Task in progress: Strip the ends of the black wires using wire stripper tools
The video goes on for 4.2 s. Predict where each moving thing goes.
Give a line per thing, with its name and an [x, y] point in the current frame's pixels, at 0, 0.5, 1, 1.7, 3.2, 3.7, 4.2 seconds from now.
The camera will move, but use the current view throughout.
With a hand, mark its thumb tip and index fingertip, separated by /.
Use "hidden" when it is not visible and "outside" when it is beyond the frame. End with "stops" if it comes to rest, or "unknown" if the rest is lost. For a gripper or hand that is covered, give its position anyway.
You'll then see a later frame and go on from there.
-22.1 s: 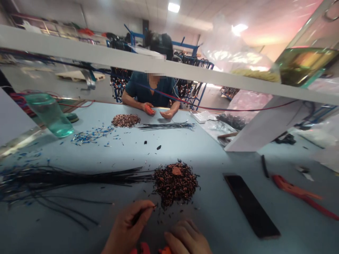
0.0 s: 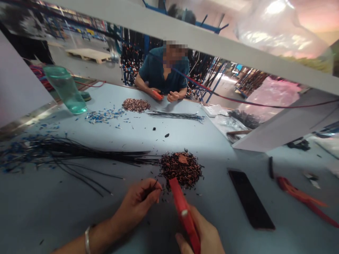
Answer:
red and orange wire stripper: [185, 215] [170, 220] [170, 219] [171, 217] hidden hidden hidden
short black wire: [151, 189] hidden hidden hidden [153, 198] [152, 200] [156, 198]
left hand: [166, 191]/[163, 198] [171, 206]/[165, 206] [173, 210]/[171, 212] [178, 211]/[171, 220] [163, 200]/[165, 209] [163, 201]/[164, 209] [164, 201]/[170, 205]
right hand: [180, 233]/[179, 212] [184, 224]/[180, 199] [183, 220]/[179, 201] [188, 221]/[180, 215] unknown

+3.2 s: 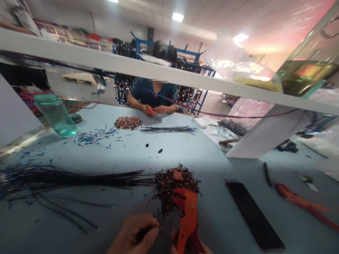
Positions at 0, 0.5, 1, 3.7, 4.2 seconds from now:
short black wire: [148, 229] [148, 231] [151, 228] hidden [138, 216]
left hand: [160, 229]/[162, 241] [159, 230]/[162, 242] [160, 230]/[168, 235] unknown

